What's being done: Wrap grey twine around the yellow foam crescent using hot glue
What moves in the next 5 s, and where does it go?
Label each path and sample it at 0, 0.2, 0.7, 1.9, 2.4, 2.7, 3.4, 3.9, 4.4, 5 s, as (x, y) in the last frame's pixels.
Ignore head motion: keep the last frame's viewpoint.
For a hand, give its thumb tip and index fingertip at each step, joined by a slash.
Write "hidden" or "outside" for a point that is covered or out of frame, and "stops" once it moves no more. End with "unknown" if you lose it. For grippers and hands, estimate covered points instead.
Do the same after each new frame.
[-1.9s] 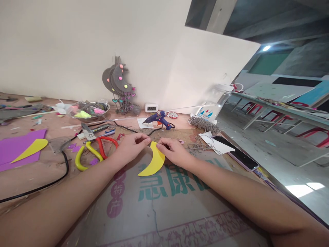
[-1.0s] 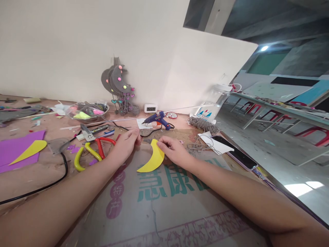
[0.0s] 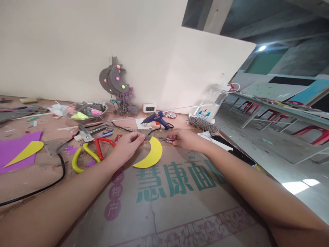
small metal thread snips: (168, 141) (168, 138) (166, 126) (158, 139) (164, 128) (159, 137) (158, 138) (159, 137) (166, 131) (164, 133)
right hand: (175, 143)/(170, 141) (174, 141)/(170, 140) (170, 129)/(165, 124) (160, 142)/(157, 138) (168, 134)/(164, 127) (163, 140)/(159, 133) (161, 141)/(158, 137) (163, 140)/(158, 135) (169, 132)/(166, 129) (163, 140)/(157, 129)

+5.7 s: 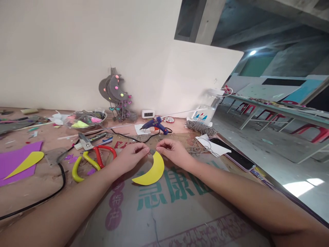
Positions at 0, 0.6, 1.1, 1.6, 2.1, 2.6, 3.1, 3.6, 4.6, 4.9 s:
yellow foam crescent: (156, 171) (156, 164) stops
small metal thread snips: (163, 140) (164, 141) (167, 142) (166, 142) (170, 128) (160, 145) (158, 146) (159, 144) (158, 146) (158, 147)
right hand: (157, 148)/(157, 149) (164, 139)/(161, 140) (172, 140)/(168, 141) (169, 142)/(166, 141) (173, 133)/(169, 131) (163, 148)/(160, 143) (162, 149)/(160, 144) (163, 147)/(160, 143) (162, 149)/(160, 144) (161, 150)/(160, 145)

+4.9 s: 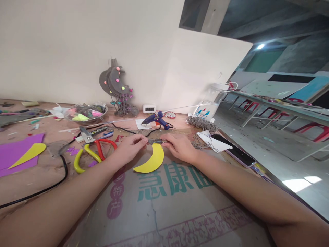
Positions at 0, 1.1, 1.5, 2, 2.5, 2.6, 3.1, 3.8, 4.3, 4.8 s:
small metal thread snips: (159, 141) (165, 130) (159, 141) (158, 142) (163, 133) (163, 133) (159, 141) stops
right hand: (162, 144)/(161, 140) (167, 135)/(165, 129) (163, 144)/(160, 139) (163, 143)/(159, 141) (167, 136)/(163, 131) (167, 137)/(163, 133) (163, 144)/(160, 140) stops

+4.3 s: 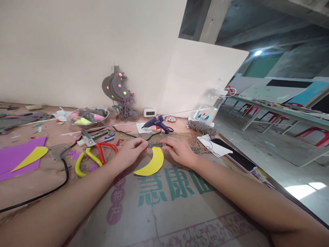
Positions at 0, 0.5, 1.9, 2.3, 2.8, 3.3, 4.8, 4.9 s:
yellow foam crescent: (156, 163) (155, 163) (155, 163) (156, 162) (157, 162) (156, 162) (163, 143) (163, 144)
right hand: (163, 147)/(159, 143) (163, 147)/(159, 144) (163, 147)/(159, 144) (163, 147)/(159, 143) (163, 148)/(159, 143) (162, 148)/(159, 144) (167, 146)/(166, 147) (166, 147)/(165, 148)

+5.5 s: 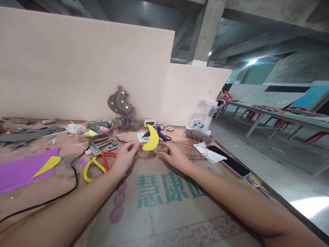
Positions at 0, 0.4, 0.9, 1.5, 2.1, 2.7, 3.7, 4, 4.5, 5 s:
yellow foam crescent: (153, 139) (148, 137) (142, 135) (149, 139) (154, 140) stops
blue hot glue gun: (159, 132) (159, 132) (159, 132) (159, 132) (157, 131) (160, 123) (163, 152) stops
left hand: (140, 144)/(140, 147) (137, 141)/(136, 146) (132, 139)/(131, 144) (137, 141)/(136, 147) (141, 144)/(143, 147) (141, 144)/(142, 148) (140, 145)/(140, 150) stops
right hand: (160, 153)/(159, 146) (157, 160)/(156, 152) (171, 148)/(172, 151) (178, 167)/(174, 169) (164, 139)/(164, 132) (160, 131)/(161, 132) (159, 157)/(160, 154) (159, 157)/(158, 152) (159, 157)/(157, 151) (158, 157)/(156, 150)

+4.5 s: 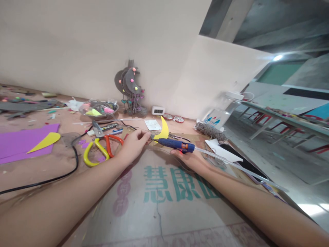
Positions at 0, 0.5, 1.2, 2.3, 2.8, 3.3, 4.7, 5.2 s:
yellow foam crescent: (164, 130) (165, 131) (164, 130) (166, 133) (166, 133) (162, 128) (166, 146) (168, 148)
blue hot glue gun: (177, 145) (177, 145) (177, 143) (189, 126) (174, 110) hidden (166, 120) (166, 120)
left hand: (151, 133)/(150, 139) (151, 133)/(149, 139) (151, 133)/(150, 139) (152, 133)/(151, 139) (152, 133)/(151, 138) (149, 129)/(148, 135) (157, 140)/(159, 137) (162, 148)/(163, 139)
right hand: (170, 149)/(168, 142) (170, 149)/(167, 140) (170, 147)/(167, 140) (186, 132)/(183, 141) (173, 115)/(173, 115) unknown

